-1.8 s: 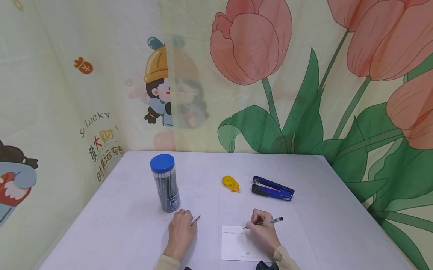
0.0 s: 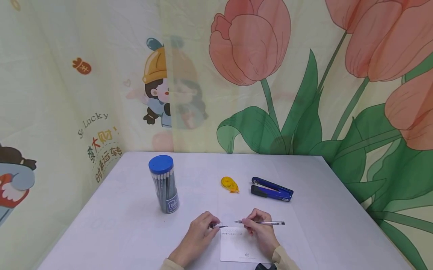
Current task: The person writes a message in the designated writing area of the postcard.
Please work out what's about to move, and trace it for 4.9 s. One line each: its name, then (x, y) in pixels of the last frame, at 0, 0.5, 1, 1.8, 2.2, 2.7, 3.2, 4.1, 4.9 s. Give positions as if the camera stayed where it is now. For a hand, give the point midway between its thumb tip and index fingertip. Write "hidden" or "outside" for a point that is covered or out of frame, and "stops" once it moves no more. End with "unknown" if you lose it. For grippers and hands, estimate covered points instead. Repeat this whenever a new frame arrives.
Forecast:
black gel pen with clear barrel: (260, 223) (259, 222) (258, 224) (257, 224) (256, 224) (255, 224) (253, 224) (248, 218) (247, 216)
clear pen cap with black clip: (218, 227) (220, 225) (223, 225) (229, 225) (231, 226) (232, 225) (230, 224) (228, 221) (227, 221)
left hand: (219, 227) (222, 226) (224, 226) (230, 226) (233, 227) (234, 227) (234, 227) (229, 223) (229, 222)

